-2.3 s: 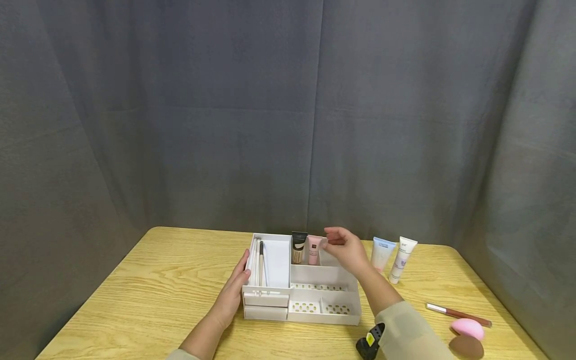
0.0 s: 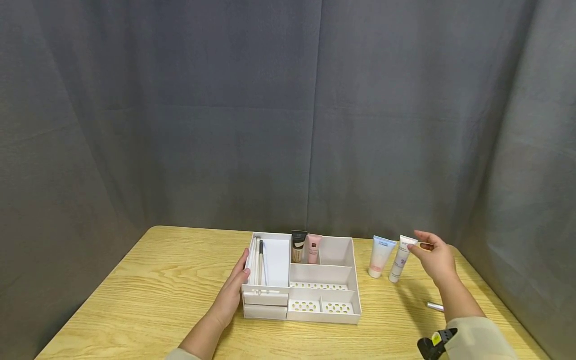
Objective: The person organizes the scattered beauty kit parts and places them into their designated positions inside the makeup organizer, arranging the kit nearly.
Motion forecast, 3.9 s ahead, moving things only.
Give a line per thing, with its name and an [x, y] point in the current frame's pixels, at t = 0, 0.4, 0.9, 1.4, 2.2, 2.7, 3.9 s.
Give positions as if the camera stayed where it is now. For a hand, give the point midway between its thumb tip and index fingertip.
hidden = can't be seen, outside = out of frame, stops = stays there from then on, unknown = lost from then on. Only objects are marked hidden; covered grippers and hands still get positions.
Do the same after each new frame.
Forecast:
slim white cosmetic tube: [401, 258] [401, 259] [401, 260] [404, 258] [399, 254] [387, 246] [352, 234]
right hand: [405, 235] [402, 237] [401, 239] [403, 238] [400, 230] [388, 223] [355, 213]

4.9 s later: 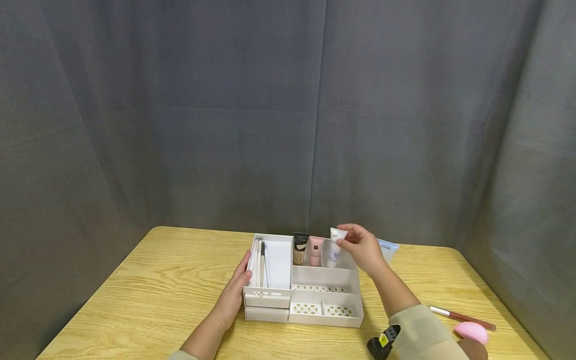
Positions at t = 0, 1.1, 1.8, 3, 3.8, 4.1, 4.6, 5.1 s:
right hand: [336, 232] [331, 240] [332, 239] [357, 236] [385, 232] [385, 234] [383, 239] [381, 243]

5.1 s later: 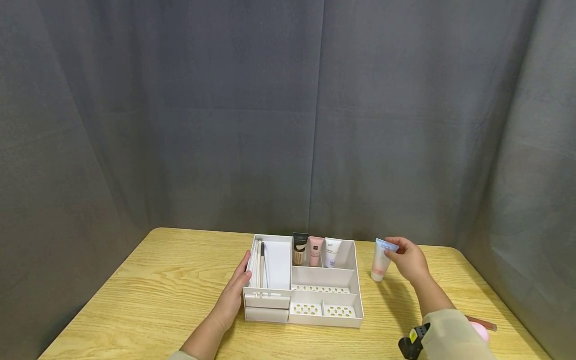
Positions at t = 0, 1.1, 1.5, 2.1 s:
wide blue and pink cosmetic tube: [382, 260] [382, 256] [382, 248] [373, 233]
right hand: [381, 243] [383, 238] [383, 229] [374, 214]

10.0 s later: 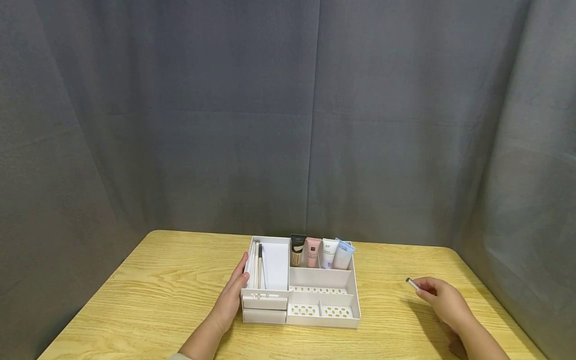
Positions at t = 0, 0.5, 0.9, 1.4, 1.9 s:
red-brown lip gloss with silver cap: [419, 290] [403, 289] [382, 282] [352, 272] hidden
right hand: [407, 282] [384, 268] [365, 260] [337, 255] unknown

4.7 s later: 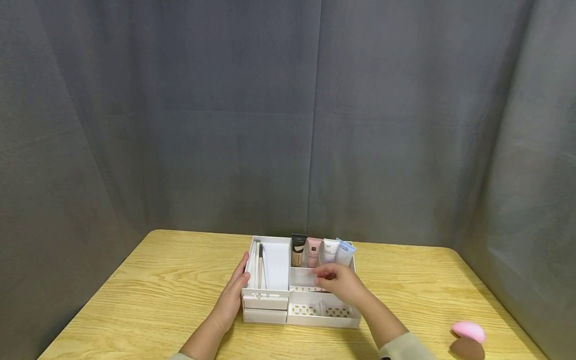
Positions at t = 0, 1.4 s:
right hand: [314, 272] [367, 276]

